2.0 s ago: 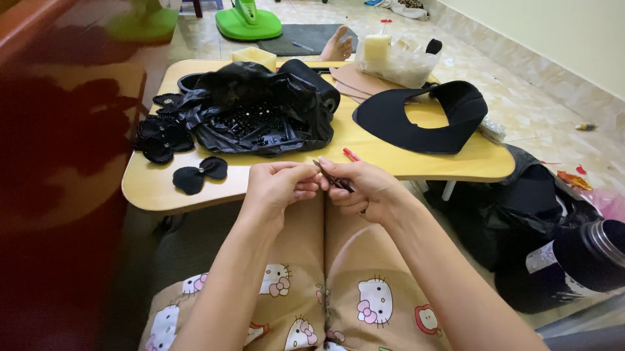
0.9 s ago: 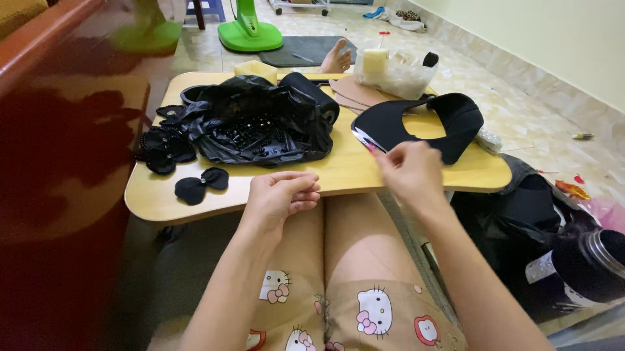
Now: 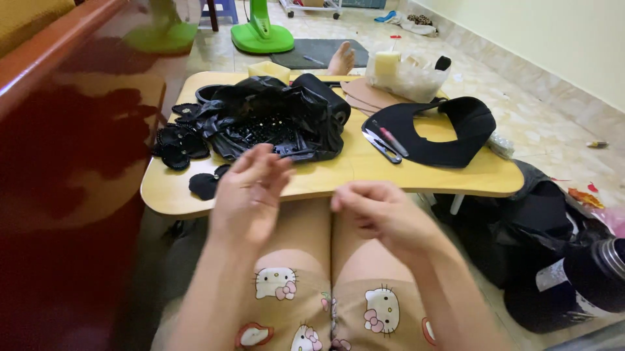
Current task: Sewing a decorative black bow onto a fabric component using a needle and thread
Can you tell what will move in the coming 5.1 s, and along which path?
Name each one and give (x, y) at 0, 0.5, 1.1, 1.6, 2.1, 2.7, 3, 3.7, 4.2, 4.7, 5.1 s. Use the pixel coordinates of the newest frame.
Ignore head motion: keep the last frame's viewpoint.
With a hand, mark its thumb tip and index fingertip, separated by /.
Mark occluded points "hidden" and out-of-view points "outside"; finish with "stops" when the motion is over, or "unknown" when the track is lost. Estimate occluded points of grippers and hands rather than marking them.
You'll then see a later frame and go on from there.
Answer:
sewing needle with black thread: hidden hidden hidden hidden hidden hidden hidden hidden hidden (385, 167) (336, 186)
left hand: (263, 148)/(265, 145) (161, 166)/(164, 160) (167, 167)/(170, 163) (172, 169)/(176, 164) (185, 172)/(191, 166) (180, 169)/(187, 166) (170, 169)/(175, 164) (217, 163)/(221, 170) (215, 164)/(218, 171) (285, 173)/(287, 169) (308, 177)/(311, 175)
right hand: (339, 190)/(337, 207) (446, 171)/(442, 183) (459, 169)/(450, 176) (454, 173)/(445, 180) (460, 172)/(452, 181) (451, 178)/(441, 186) (449, 180)/(442, 187) (461, 183)/(449, 195) (473, 184)/(464, 193) (394, 164)/(385, 168) (340, 190)/(339, 183)

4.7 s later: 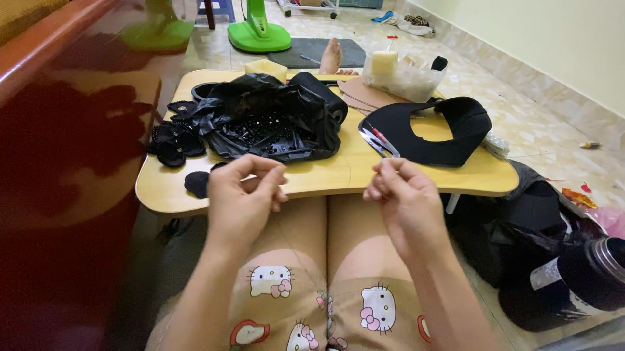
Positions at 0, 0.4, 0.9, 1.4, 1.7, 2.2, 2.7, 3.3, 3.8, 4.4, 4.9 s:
sewing needle with black thread: (379, 166) (330, 183) (326, 182) (333, 184) (332, 185) (335, 191) (320, 199) (329, 202) (324, 196) (338, 203) (319, 200)
left hand: (279, 171)/(282, 167) (303, 174)/(306, 173) (321, 187)/(325, 185) (328, 188)/(332, 187) (327, 195)/(334, 195) (319, 201)/(320, 203) (306, 197)/(310, 196) (325, 211)/(328, 213) (311, 202)/(315, 204) (333, 215)/(337, 219) (306, 195)/(308, 193)
right hand: (388, 163)/(379, 166) (334, 188)/(333, 181) (325, 188)/(328, 174) (335, 183)/(333, 180) (340, 184)/(335, 189) (342, 184)/(341, 195) (328, 196)/(325, 204) (331, 192)/(331, 203) (330, 197)/(326, 200) (338, 195)/(337, 202) (326, 200)/(321, 205)

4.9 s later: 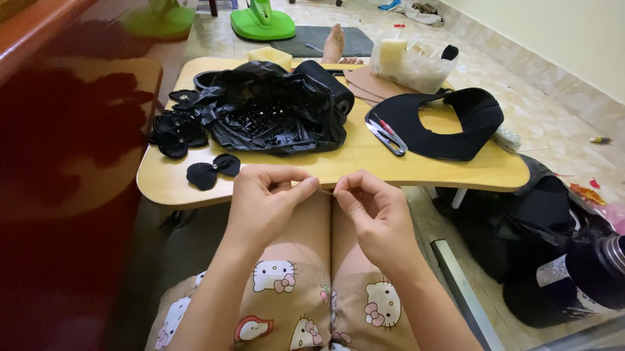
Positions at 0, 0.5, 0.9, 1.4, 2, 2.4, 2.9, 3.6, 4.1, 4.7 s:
sewing needle with black thread: (327, 192) (346, 192) (320, 204) (422, 139) (436, 143) (437, 141) (353, 161) (340, 164) (377, 152) (515, 110)
left hand: (314, 187)/(316, 185) (337, 212)/(343, 208) (310, 188)/(313, 185) (306, 172)/(304, 167) (307, 189)/(310, 191) (302, 192)/(310, 203) (352, 170)/(350, 157) (347, 175)/(348, 175) (340, 201)/(340, 200) (237, 241)/(239, 242)
right hand: (335, 193)/(329, 198) (347, 184)/(345, 190) (327, 205)/(324, 209) (417, 140)/(414, 139) (430, 152)/(427, 148) (428, 149)/(433, 148) (357, 158)/(347, 164) (343, 164)/(346, 159) (381, 143)/(379, 144) (526, 101)/(517, 108)

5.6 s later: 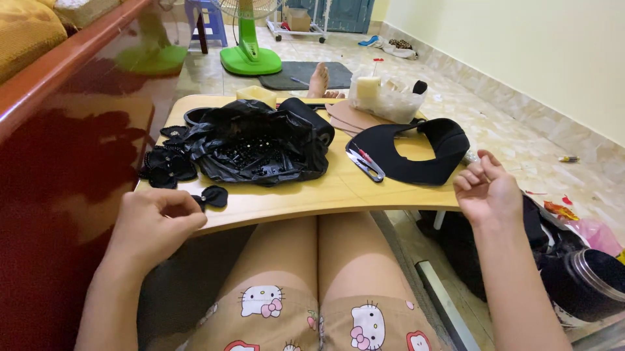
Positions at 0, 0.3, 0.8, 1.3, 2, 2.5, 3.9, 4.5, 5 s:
sewing needle with black thread: (479, 152) (488, 155) (326, 187) (303, 202) (321, 194) (316, 199) (320, 194) (321, 207) (322, 208)
black fabric bow with rhinestone: (204, 199) (204, 199) (204, 199) (204, 199) (204, 199) (207, 203) (302, 222) (309, 233) (309, 234)
left hand: (196, 221)/(197, 219) (189, 217)/(182, 218) (271, 215)/(277, 213) (287, 203)/(289, 202) (232, 244)/(235, 245) (212, 212)/(199, 188) (305, 196)/(309, 196) (316, 209)/(320, 210) (315, 210)/(319, 212)
right hand: (486, 155)/(487, 150) (491, 156)/(494, 151) (330, 190)/(327, 187) (308, 208)/(305, 211) (315, 200)/(303, 205) (308, 210)/(302, 207) (330, 194)/(321, 192) (327, 198)/(321, 204) (327, 199)/(322, 206)

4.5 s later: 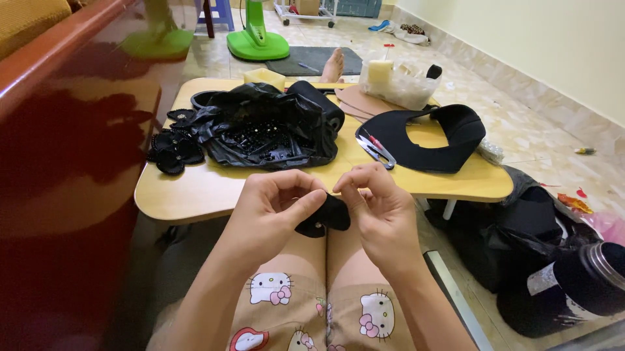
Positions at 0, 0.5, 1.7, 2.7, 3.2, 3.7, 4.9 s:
sewing needle with black thread: (330, 192) (330, 194) (311, 183) (314, 195) (453, 150) (386, 159) (308, 175)
black fabric bow with rhinestone: (321, 215) (322, 216) (312, 213) (311, 221) (181, 191) (166, 202) (227, 142)
black plastic bag of beads: (265, 128) (265, 128) (265, 128) (265, 128) (265, 128) (265, 128) (269, 154)
left hand: (325, 194)/(329, 196) (323, 195)/(327, 198) (315, 187)/(321, 192) (317, 198)/(318, 201) (172, 181)/(167, 185) (156, 192)/(156, 190) (256, 208)/(255, 177)
right hand: (336, 183)/(330, 189) (336, 184)/(330, 191) (307, 205)/(311, 182) (313, 198)/(314, 197) (461, 154)/(446, 162) (389, 167)/(380, 171) (314, 179)/(308, 179)

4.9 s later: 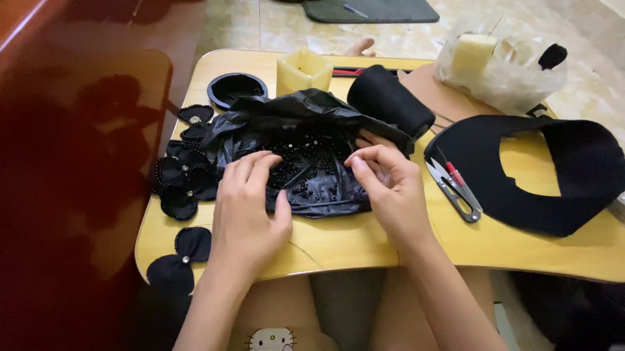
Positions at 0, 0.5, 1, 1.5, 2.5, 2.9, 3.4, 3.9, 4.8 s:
sewing needle with black thread: (350, 158) (347, 143) (344, 117) (326, 98) (323, 92) (335, 95) (333, 97) (333, 99) (327, 106)
black plastic bag of beads: (303, 156) (300, 135) (308, 112) (308, 72) (308, 72) (313, 80) (308, 94) stops
left hand: (281, 199)/(281, 160) (310, 160)/(306, 155) (315, 136)/(303, 138) (314, 99)/(309, 94) (313, 85)/(313, 83) (282, 70)/(295, 70) (293, 91)/(290, 90) (305, 105)/(300, 100) (312, 111)/(307, 101)
right hand: (356, 164)/(348, 164) (353, 149)/(346, 149) (348, 128)/(341, 129) (328, 101)/(323, 103) (330, 98)/(322, 99) (339, 102)/(335, 91) (339, 108)/(334, 104) (340, 110)/(335, 106) (332, 116)/(327, 110)

